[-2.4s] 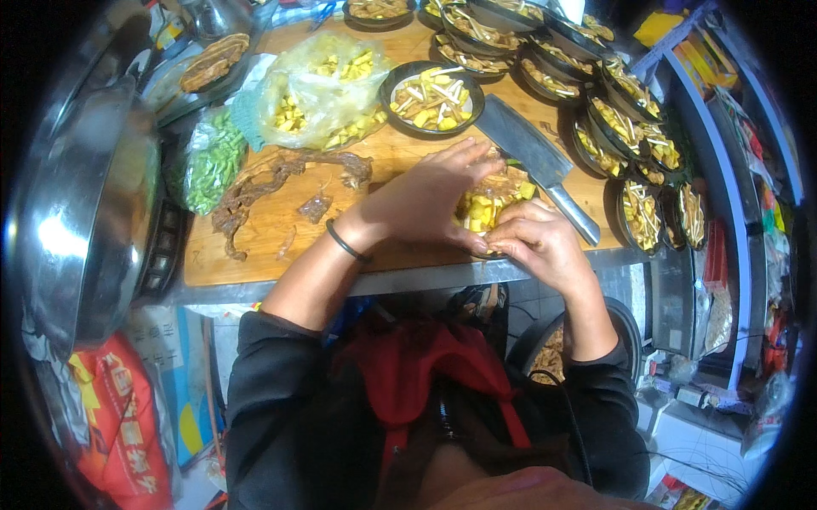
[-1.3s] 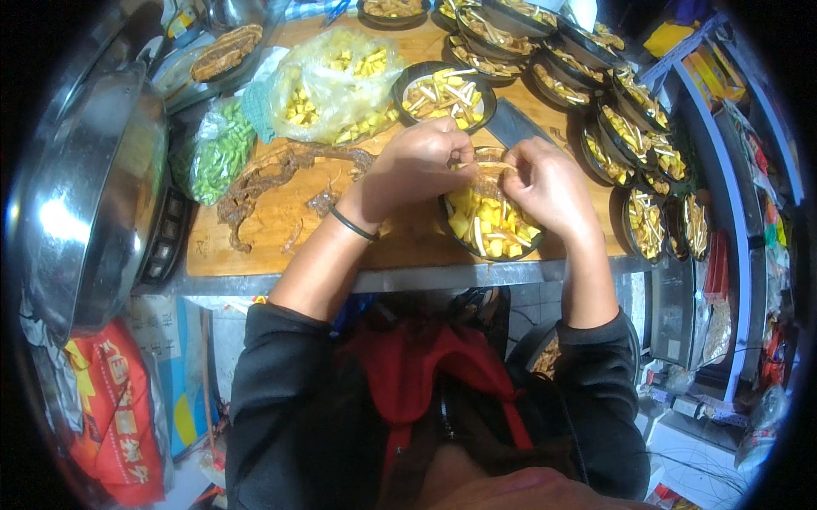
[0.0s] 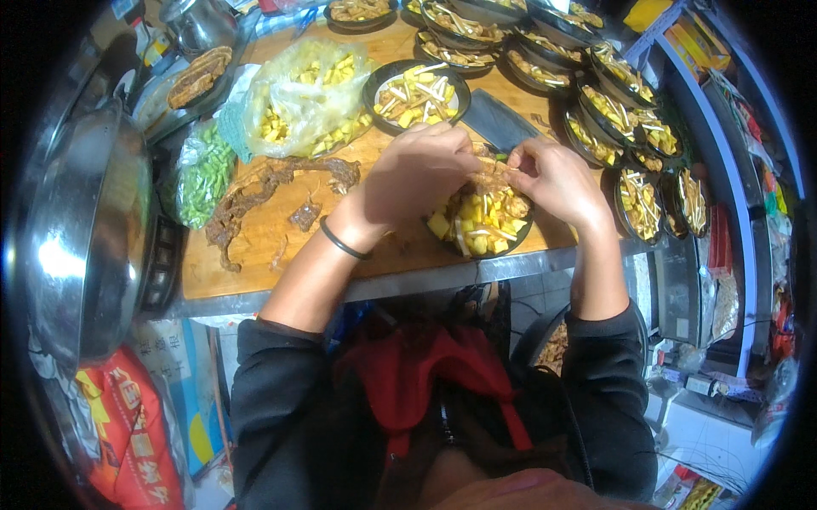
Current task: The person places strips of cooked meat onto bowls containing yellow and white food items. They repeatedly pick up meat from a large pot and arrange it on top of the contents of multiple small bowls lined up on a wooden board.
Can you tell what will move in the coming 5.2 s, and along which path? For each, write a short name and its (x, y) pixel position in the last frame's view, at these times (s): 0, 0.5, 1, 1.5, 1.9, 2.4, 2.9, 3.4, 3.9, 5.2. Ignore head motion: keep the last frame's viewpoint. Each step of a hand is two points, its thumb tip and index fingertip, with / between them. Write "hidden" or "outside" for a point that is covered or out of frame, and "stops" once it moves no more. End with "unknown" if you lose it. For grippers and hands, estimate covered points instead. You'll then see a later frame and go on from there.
pork belly slice with pale rind: (490, 172) (491, 174) (479, 168) (469, 173) (461, 174) (449, 166) (464, 177) stops
small brown meat slice: (304, 215) (304, 215) (304, 215) (304, 215) (304, 215) (304, 215) (304, 215) (304, 215) (304, 215) (348, 223)
left hand: (467, 174)/(471, 171) (474, 167)/(478, 162) (470, 143)/(475, 140) (437, 166)/(434, 157) (437, 153)/(437, 146) (429, 163)/(430, 147) (408, 114)/(406, 109) (411, 116)/(409, 108) (225, 174)/(224, 164) (345, 214)/(337, 198)
right hand: (513, 176)/(523, 170) (518, 171)/(510, 158) (512, 159)/(507, 149) (508, 163)/(507, 154) (496, 166)/(493, 152) (453, 172)/(452, 150) (465, 151)/(463, 133) (514, 158)/(511, 147) (539, 163)/(537, 150) (444, 212)/(434, 195)

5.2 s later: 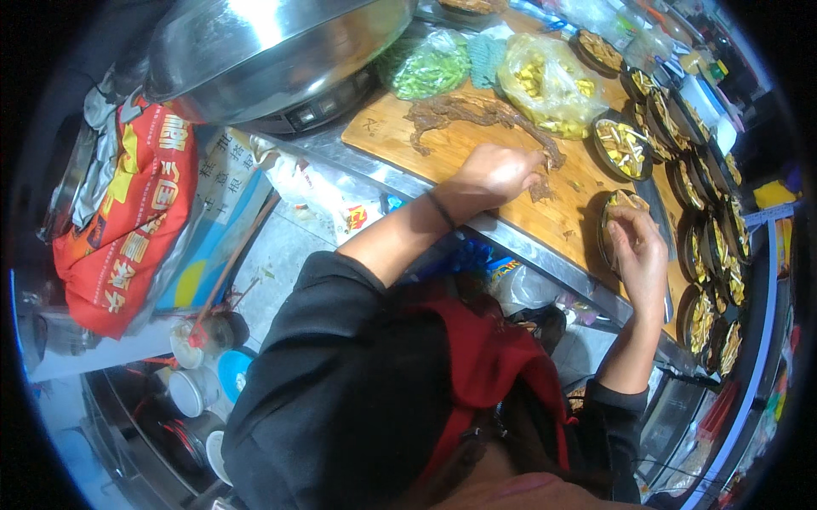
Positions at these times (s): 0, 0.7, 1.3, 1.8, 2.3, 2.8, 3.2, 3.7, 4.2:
small brown meat slice: (539, 189) (539, 186) (523, 166) (532, 180) (528, 169) (649, 174) (642, 189) (632, 198) (633, 199)
left hand: (534, 182)/(531, 167) (450, 107)/(458, 109) (507, 161)/(509, 153) (507, 176)/(505, 170) (532, 131)/(533, 127) (653, 163)/(657, 145) (635, 181)/(642, 177) (615, 191)/(618, 193) (621, 202)/(618, 193)
right hand: (615, 229)/(615, 213) (559, 216)/(560, 194) (522, 173)/(527, 161) (539, 181)/(547, 175) (522, 176)/(544, 146) (647, 179)/(654, 161) (650, 193)/(648, 189) (638, 212)/(639, 208) (642, 206)/(641, 206)

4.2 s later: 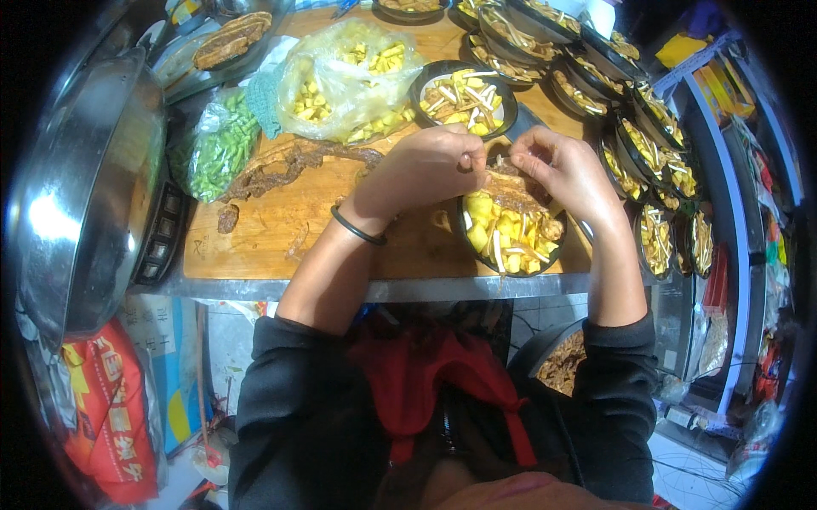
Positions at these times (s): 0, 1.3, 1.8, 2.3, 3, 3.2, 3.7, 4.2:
pork belly slice with pale rind: (511, 191) (511, 191) (511, 191) (511, 191) (501, 187) (503, 186) (499, 185) (485, 180)
left hand: (485, 178)/(477, 168) (486, 173)/(490, 158) (486, 181)/(485, 169) (481, 174)/(485, 172) (476, 155)/(479, 145) (476, 156)/(473, 158) (482, 174)/(475, 168) (468, 148)/(465, 145)
right hand: (518, 164)/(518, 162) (512, 169)/(510, 160) (522, 127)/(524, 123) (548, 124)/(546, 114) (506, 165)/(516, 161) (512, 158)/(516, 153) (513, 177)/(515, 163) (499, 178)/(503, 161)

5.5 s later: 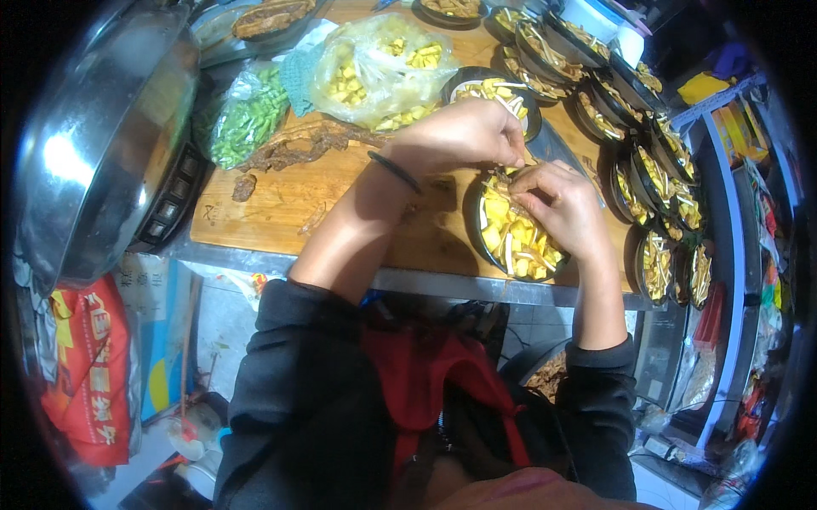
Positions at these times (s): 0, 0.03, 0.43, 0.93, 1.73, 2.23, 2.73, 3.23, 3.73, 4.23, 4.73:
left hand: (513, 162)/(511, 155) (513, 164)/(512, 158) (498, 165)/(506, 161) (497, 176)/(508, 168) (497, 169)/(502, 166) (504, 168)/(507, 165) (504, 165)/(510, 164) (510, 168)/(515, 165) (511, 165)/(515, 160) (513, 172)/(523, 168) (497, 133)/(513, 127)
right hand: (518, 198)/(521, 190) (518, 198)/(521, 190) (520, 195)/(524, 186) (527, 199)/(533, 181) (527, 186)/(528, 170) (526, 187)/(528, 172) (531, 192)/(531, 171) (531, 195)/(532, 171) (551, 190)/(552, 174) (548, 184)/(545, 169) (541, 202)/(543, 185)

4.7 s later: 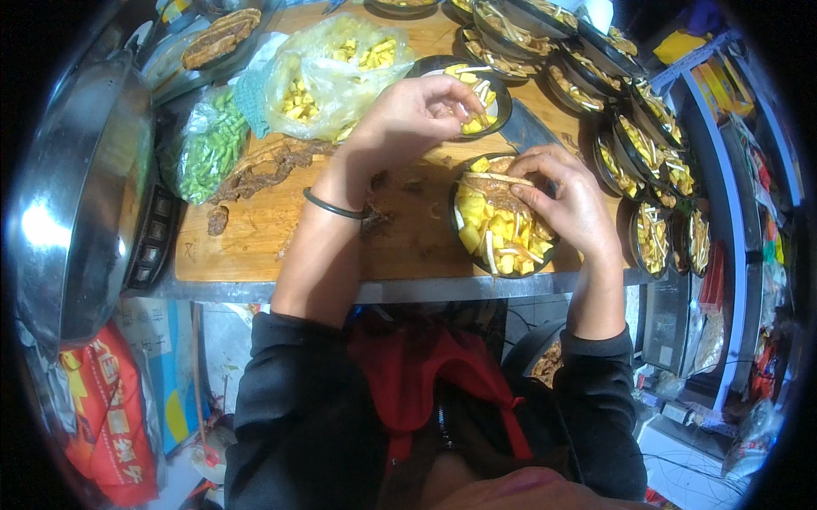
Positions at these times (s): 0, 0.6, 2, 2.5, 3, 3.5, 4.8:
pork belly slice with pale rind: (498, 187) (543, 152) (516, 173) hidden hidden hidden hidden
left hand: (463, 125)/(479, 116) (480, 177)/(480, 157) (482, 162)/(486, 157) (491, 162)/(482, 155) (488, 163)/(496, 155) (480, 172)/(494, 155) (482, 170)/(477, 155)
right hand: (520, 191)/(520, 172) (566, 157)/(572, 149) (521, 172)/(519, 163) (509, 161)/(511, 155) (527, 186)/(530, 173) (514, 181)/(519, 172) (520, 182)/(530, 173)

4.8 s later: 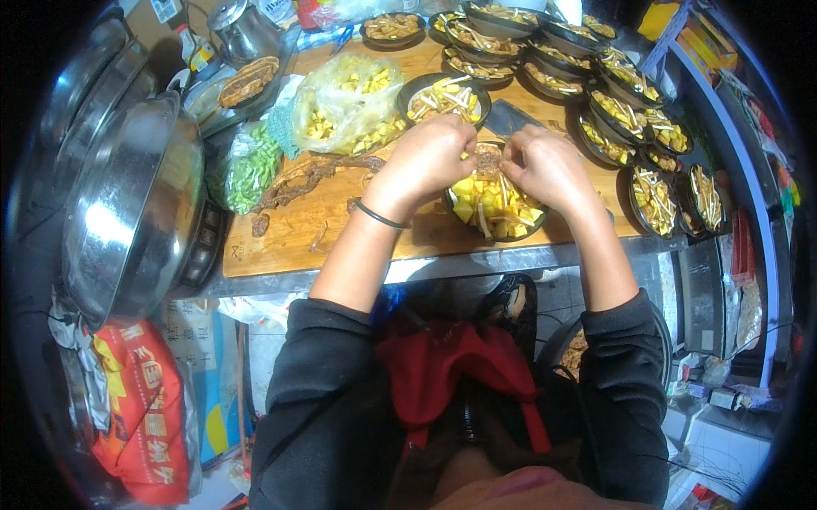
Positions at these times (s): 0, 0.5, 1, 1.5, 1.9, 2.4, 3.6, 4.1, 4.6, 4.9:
small brown meat slice: (488, 161) (480, 159) (478, 158) (491, 158) (492, 158) (479, 145) (480, 158) (489, 143) (493, 157) (492, 159)
left hand: (472, 160)/(467, 149) (453, 156)/(446, 148) (448, 157)/(448, 153) (479, 159)/(473, 150) (480, 154)/(472, 143) (470, 131)/(479, 117) (455, 146)/(467, 141) (490, 147)/(489, 124) (477, 156)/(471, 144) (468, 159)/(460, 154)
right hand: (508, 164)/(516, 156) (502, 158)/(507, 150) (503, 153)/(509, 147) (509, 164)/(517, 153) (508, 159)/(517, 150) (501, 151)/(494, 123) (499, 156)/(510, 150) (494, 133)/(489, 128) (513, 151)/(512, 145) (520, 152)/(518, 147)

